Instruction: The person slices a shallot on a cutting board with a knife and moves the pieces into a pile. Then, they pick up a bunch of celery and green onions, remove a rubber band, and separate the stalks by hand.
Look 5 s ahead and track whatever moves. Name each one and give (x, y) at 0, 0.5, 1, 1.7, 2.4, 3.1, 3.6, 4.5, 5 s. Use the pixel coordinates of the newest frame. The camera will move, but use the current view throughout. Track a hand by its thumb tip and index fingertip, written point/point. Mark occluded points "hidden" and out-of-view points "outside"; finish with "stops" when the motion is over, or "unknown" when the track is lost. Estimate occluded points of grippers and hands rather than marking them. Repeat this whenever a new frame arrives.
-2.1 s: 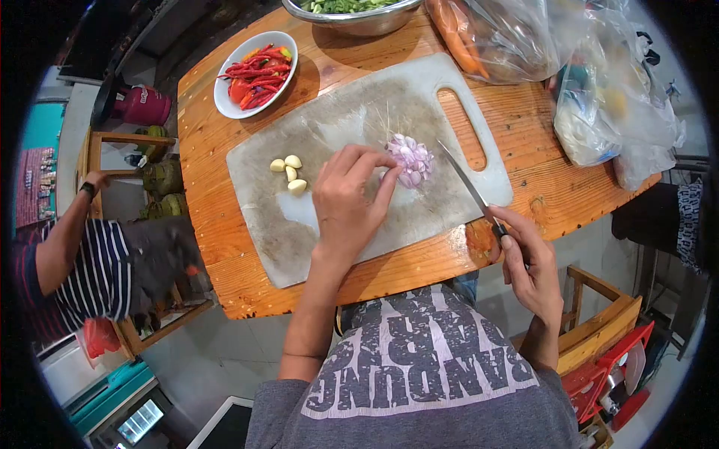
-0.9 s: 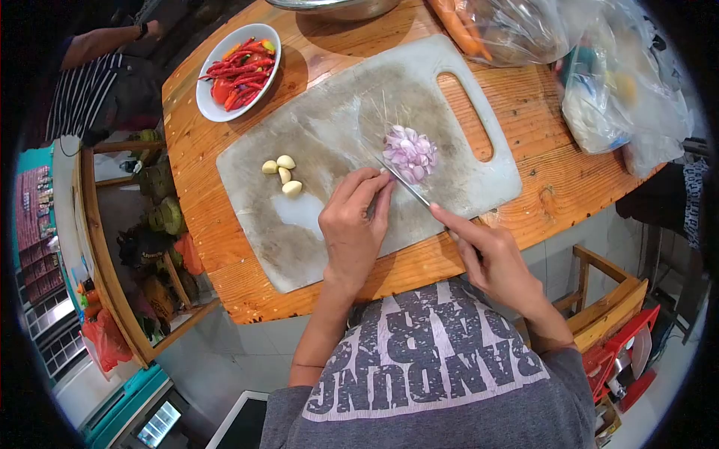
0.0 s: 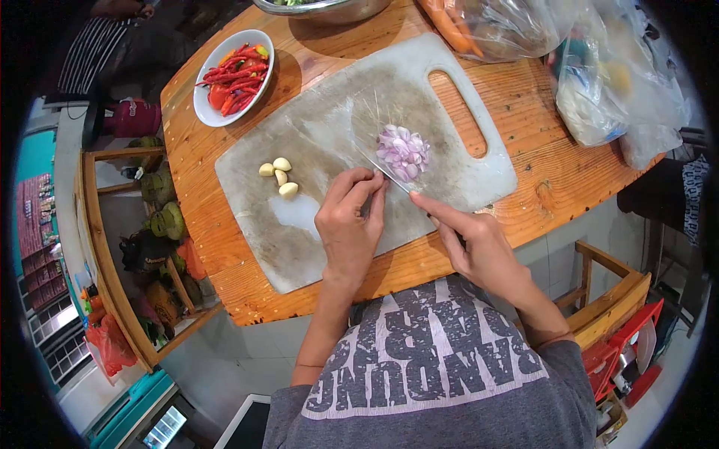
black-handled kitchen knife: (403, 187) (417, 198) (413, 195) (400, 186) (403, 188) (409, 193) (410, 194) (397, 187) (419, 195)
right hand: (441, 231)/(417, 192) (456, 240)/(432, 202) (451, 233)/(428, 199) (439, 227)/(416, 192) (439, 226)/(416, 194) (447, 227)/(424, 198) (446, 226)/(422, 198) (434, 217)/(411, 191) (457, 226)/(435, 199)

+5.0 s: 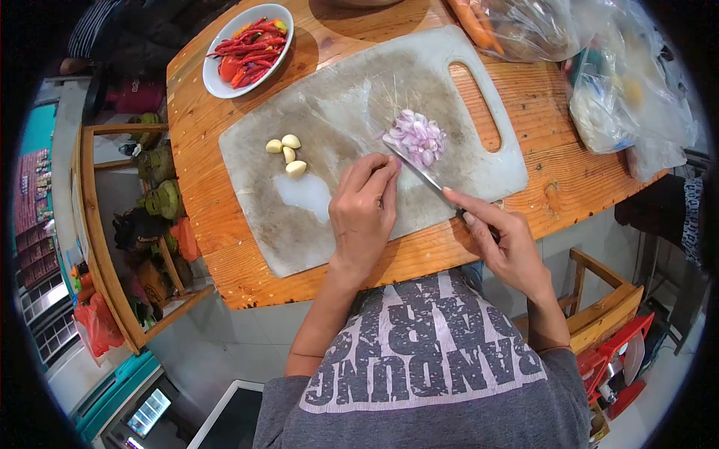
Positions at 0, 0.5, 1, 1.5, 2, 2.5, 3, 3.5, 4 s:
black-handled kitchen knife: (433, 183) (423, 180) (434, 189) (419, 179) (449, 199) (450, 187) (463, 174) (504, 181) (451, 114)
left hand: (393, 173)/(395, 161) (394, 179)/(396, 163) (390, 187)/(397, 162) (390, 189)/(395, 163) (383, 167)/(390, 149) (368, 163)/(375, 116) (413, 203)/(454, 172) (394, 182)/(416, 142) (351, 160)/(351, 118)
right hand: (468, 217)/(449, 188) (457, 213)/(437, 185) (466, 222)/(448, 194) (452, 211)/(431, 180) (489, 234)/(469, 208) (483, 218)/(467, 185) (487, 209)/(507, 146) (519, 223)/(527, 202) (481, 132)/(477, 112)

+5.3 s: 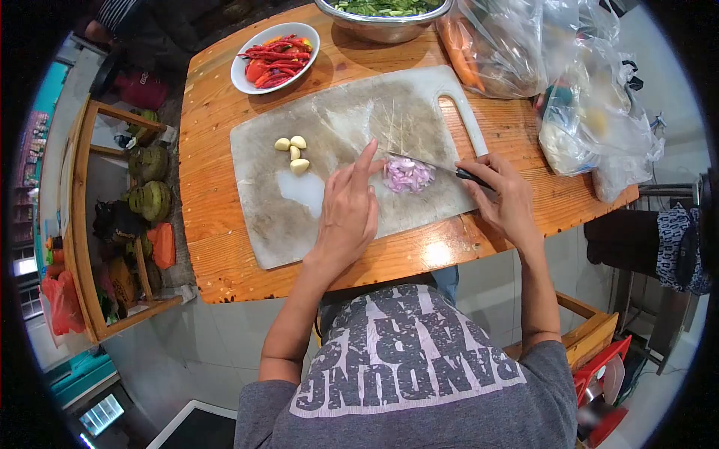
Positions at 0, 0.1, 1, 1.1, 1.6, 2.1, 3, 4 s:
black-handled kitchen knife: (443, 168) (450, 160) (456, 169) (449, 177) (454, 173) (439, 176) (415, 200) (412, 187)
left hand: (365, 194)/(371, 139) (361, 190)/(364, 139) (337, 202)/(339, 168) (343, 203)/(359, 166) (387, 197)/(411, 160) (354, 176)/(370, 151) (343, 171)/(350, 154) (347, 184)/(367, 140)
right hand: (470, 183)/(467, 164) (474, 179)/(470, 159) (479, 207)/(472, 199) (476, 211)/(465, 202) (480, 207)/(475, 194) (472, 220)/(470, 184) (444, 244)/(442, 204) (445, 224)/(443, 194)

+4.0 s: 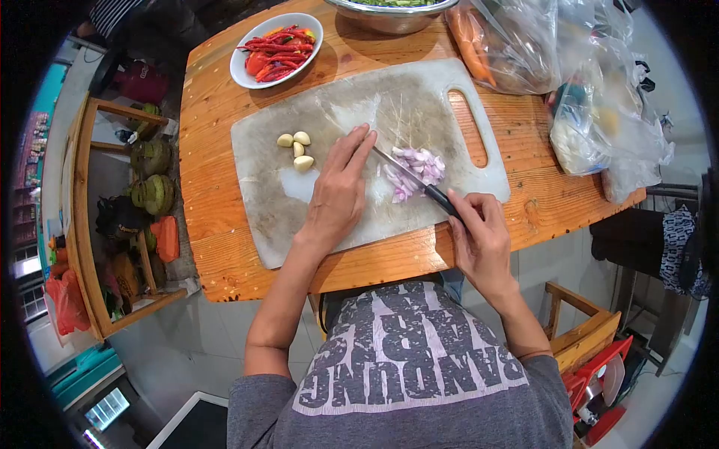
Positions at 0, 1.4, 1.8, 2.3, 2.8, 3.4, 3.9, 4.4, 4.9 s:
right hand: (454, 222)/(452, 191) (465, 215)/(451, 186) (455, 231)/(443, 201) (464, 216)/(449, 188) (462, 211)/(447, 184) (448, 226)/(440, 197) (457, 223)/(449, 191) (466, 213)/(453, 184) (465, 210)/(451, 181)

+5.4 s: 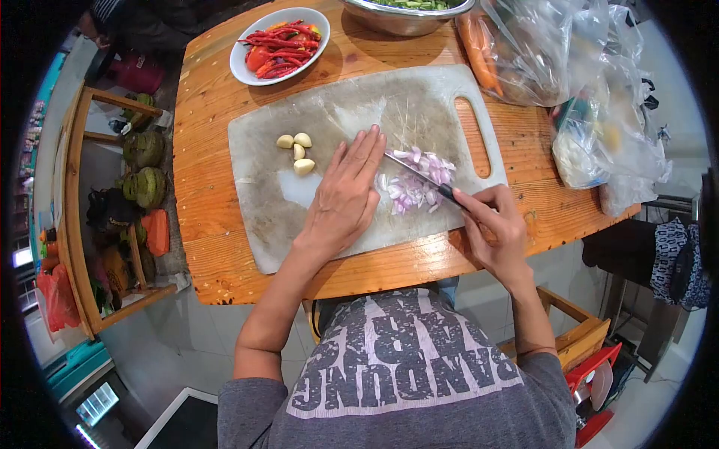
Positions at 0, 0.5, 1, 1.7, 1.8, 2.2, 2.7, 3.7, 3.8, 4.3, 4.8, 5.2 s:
black-handled kitchen knife: (434, 183) (435, 194) (434, 203) (417, 207) (414, 206) (410, 211) (403, 216) (395, 216) (398, 214) (414, 207) (427, 193) (423, 200)
left hand: (359, 190)/(383, 135) (362, 194)/(392, 140) (364, 199)/(397, 148) (356, 189)/(374, 136) (355, 193)/(374, 140) (349, 195)/(375, 142) (347, 192)/(372, 140) (341, 192)/(365, 143) (340, 192)/(367, 142) (352, 189)/(375, 136) (355, 188)/(380, 135) (347, 192)/(375, 139)
right hand: (469, 218)/(459, 190) (468, 233)/(458, 203) (467, 243)/(458, 216) (445, 249)/(434, 218) (442, 249)/(433, 218) (437, 255)/(424, 222) (426, 259)/(413, 230) (417, 250)/(405, 223) (418, 253)/(406, 224) (434, 241)/(424, 211) (451, 233)/(436, 205) (455, 237)/(441, 205)

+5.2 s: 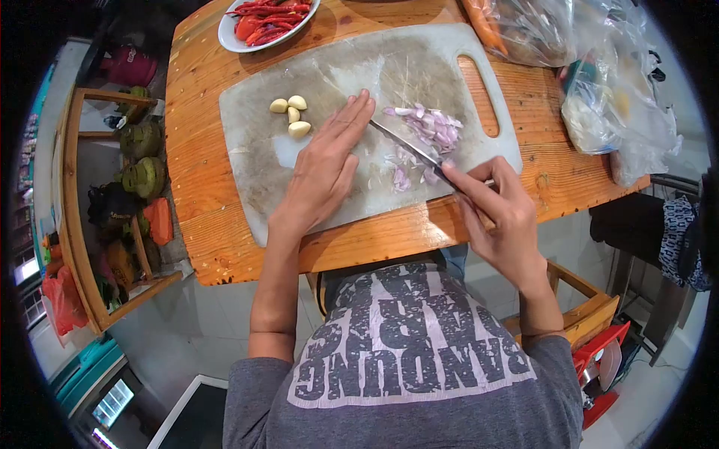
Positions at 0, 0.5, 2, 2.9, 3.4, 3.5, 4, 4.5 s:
black-handled kitchen knife: (428, 161) (412, 188) (451, 135) (444, 135) (465, 143) (474, 146) (468, 153) (486, 128)
left hand: (345, 157)/(372, 98) (327, 188)/(356, 130) (418, 173)/(428, 163) (413, 182)/(454, 146) (403, 177)/(437, 138) (406, 171)/(432, 139) (412, 158)/(441, 135) (406, 146)/(410, 134)
right hand: (465, 201)/(448, 164) (442, 219)/(430, 190) (480, 165)/(474, 134) (474, 160)/(465, 134) (496, 170)/(491, 146) (506, 171)/(500, 147) (501, 180)/(496, 154) (515, 159)/(513, 137)

